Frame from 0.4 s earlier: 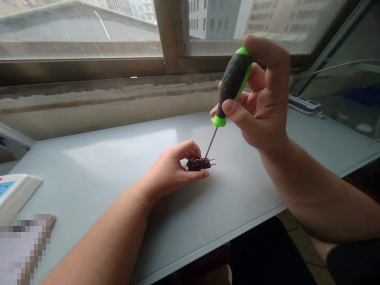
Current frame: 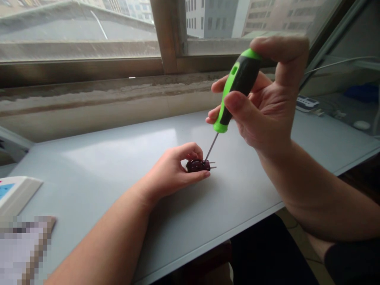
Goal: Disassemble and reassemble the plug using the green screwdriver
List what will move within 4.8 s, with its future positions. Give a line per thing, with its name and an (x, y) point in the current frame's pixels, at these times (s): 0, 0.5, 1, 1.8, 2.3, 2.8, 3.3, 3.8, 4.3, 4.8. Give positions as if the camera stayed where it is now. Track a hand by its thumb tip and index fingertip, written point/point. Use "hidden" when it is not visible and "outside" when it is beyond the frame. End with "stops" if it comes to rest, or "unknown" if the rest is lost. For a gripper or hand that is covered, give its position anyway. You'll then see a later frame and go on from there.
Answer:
green and black screwdriver: (227, 112) (227, 116) (223, 120) (222, 120) (221, 111) (215, 115) (217, 114) (218, 112) (217, 110) (210, 116)
right hand: (220, 99)/(243, 62) (240, 87)/(247, 48) (250, 77)/(238, 57) unknown

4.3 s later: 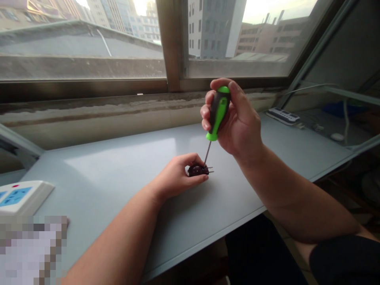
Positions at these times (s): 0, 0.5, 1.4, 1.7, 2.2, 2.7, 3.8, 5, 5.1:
green and black screwdriver: (215, 127) (210, 132) (216, 124) (210, 129) (217, 124) (219, 126) (234, 125) (202, 159) (202, 160)
dark two-prong plug body: (198, 170) (199, 170) (199, 171) (199, 171) (199, 171) (201, 174) (200, 173) (190, 167) (191, 167)
left hand: (208, 178)/(204, 172) (208, 178)/(204, 172) (208, 178)/(204, 173) (208, 178)/(204, 172) (208, 178)/(205, 173) (210, 181)/(206, 175) (210, 181)/(207, 174) (202, 172)/(195, 162) (202, 172)/(195, 162)
right hand: (233, 74)/(215, 87) (236, 77)/(204, 92) (233, 76)/(212, 87) (223, 87)/(205, 86) (248, 74)/(213, 85) (245, 76)/(211, 79) (265, 78)/(226, 91) (200, 170)/(201, 167) (200, 170)/(201, 167)

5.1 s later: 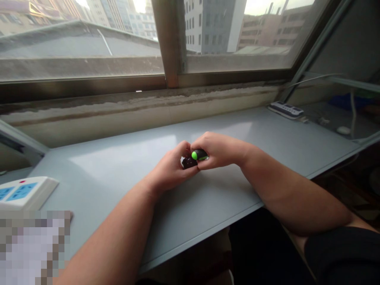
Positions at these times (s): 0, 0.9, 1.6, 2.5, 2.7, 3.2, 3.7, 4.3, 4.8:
green and black screwdriver: (200, 155) (208, 142) (240, 115) (226, 130) (225, 132) (205, 142) (209, 133) (213, 129) (209, 134)
dark two-prong plug body: (189, 162) (178, 147) (192, 163) stops
round white socket cap: hidden (187, 155) (201, 158) (204, 166) stops
left hand: (201, 167)/(193, 158) (187, 147)/(182, 139) (201, 166)/(198, 148) (203, 176)/(209, 163) (203, 176)/(209, 164) (206, 176)/(204, 164) (204, 176)/(206, 169) (202, 176)/(209, 164) (200, 175)/(208, 167)
right hand: (199, 165)/(199, 163) (206, 150)/(208, 148) (273, 66)/(255, 85) (235, 96)/(231, 107) (232, 99)/(228, 113) (205, 117)/(205, 123) (216, 84)/(207, 96) (224, 83)/(215, 102) (194, 122)/(200, 114)

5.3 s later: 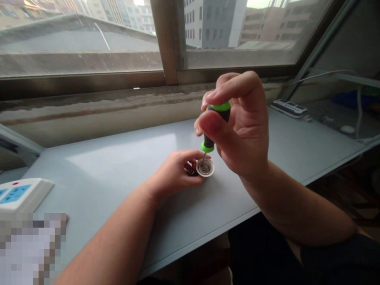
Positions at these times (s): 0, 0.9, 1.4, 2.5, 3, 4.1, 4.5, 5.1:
green and black screwdriver: (210, 138) (209, 132) (211, 139) (214, 132) (212, 131) (210, 132) (211, 132) (236, 129)
right hand: (202, 118)/(212, 107) (225, 85)/(201, 101) (198, 113)/(203, 107) (229, 98)/(208, 113) (233, 107)/(199, 95) (220, 112)/(215, 117) (207, 120)/(222, 75) (242, 93)/(254, 86)

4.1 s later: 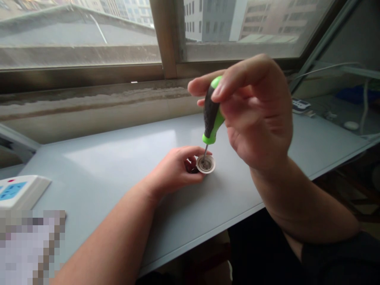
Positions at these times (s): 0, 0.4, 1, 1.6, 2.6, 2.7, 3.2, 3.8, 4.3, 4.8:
green and black screwdriver: (211, 124) (213, 124) (240, 121) (238, 125) (215, 146) (224, 138) (225, 136) (219, 138) (215, 140) (215, 140)
left hand: (202, 175)/(211, 161) (202, 175)/(212, 161) (201, 175)/(206, 167) (202, 174)/(202, 167) unknown
right hand: (223, 102)/(218, 108) (208, 110)/(226, 59) (250, 78)/(263, 71) (256, 73)/(267, 85) (230, 122)/(227, 139) (253, 100)/(234, 133) (257, 93)/(237, 108) (251, 110)/(235, 120) (243, 123)/(228, 126) (225, 132)/(227, 125)

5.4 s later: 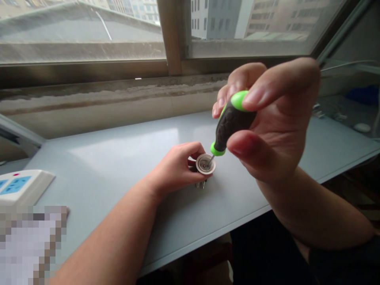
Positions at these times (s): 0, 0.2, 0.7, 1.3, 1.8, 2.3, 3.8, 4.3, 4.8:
green and black screwdriver: (226, 132) (234, 137) (233, 139) (249, 133) (249, 135) (303, 105) (218, 130) (217, 131) (215, 131)
dark two-prong plug body: (195, 167) (195, 167) (195, 168) (195, 167) (196, 168) (197, 165) (183, 144) (184, 143) (179, 146)
round white socket cap: (205, 164) (206, 164) (206, 165) (206, 164) (208, 165) (207, 160) (208, 148) stops
left hand: (209, 175)/(204, 166) (210, 175)/(207, 166) (209, 175)/(206, 166) (208, 175)/(205, 167) (209, 176)/(207, 168) (204, 169)/(208, 160) (188, 146)/(186, 137) (198, 151)/(180, 142) (188, 129)/(183, 133)
right hand: (214, 138)/(250, 115) (252, 111)/(268, 110) (260, 109)/(271, 108) unknown

